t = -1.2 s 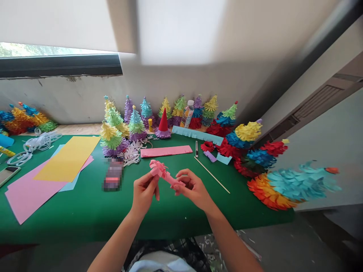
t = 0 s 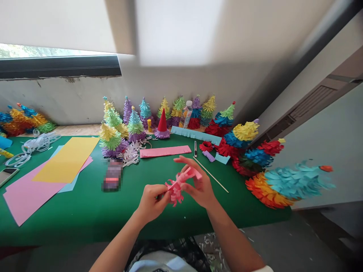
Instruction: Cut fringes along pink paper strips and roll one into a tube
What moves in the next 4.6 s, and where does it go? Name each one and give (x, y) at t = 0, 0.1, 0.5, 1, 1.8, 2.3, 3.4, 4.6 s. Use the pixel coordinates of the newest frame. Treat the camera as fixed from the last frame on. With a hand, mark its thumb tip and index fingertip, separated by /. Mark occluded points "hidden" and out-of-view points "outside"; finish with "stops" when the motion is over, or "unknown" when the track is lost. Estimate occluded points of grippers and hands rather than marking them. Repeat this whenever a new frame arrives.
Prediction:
pink fringed paper strip: (179, 184) (178, 184) (173, 189) (163, 176) (180, 185) (158, 179) (184, 190) (188, 208)
left hand: (171, 190)/(167, 204) (171, 189)/(166, 204) (168, 191)/(167, 207) (161, 181)/(167, 178) (174, 199)/(178, 203) (161, 175)/(165, 174) (181, 203)/(183, 210) (157, 180)/(163, 181)

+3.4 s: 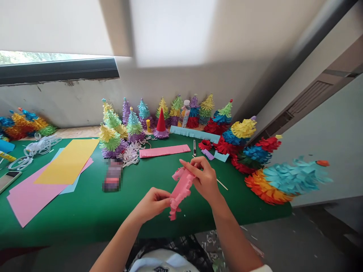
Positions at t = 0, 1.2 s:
pink fringed paper strip: (182, 188) (186, 206)
left hand: (179, 201)/(182, 208) (155, 179)/(162, 180)
right hand: (191, 167)/(178, 161) (183, 211)/(176, 190)

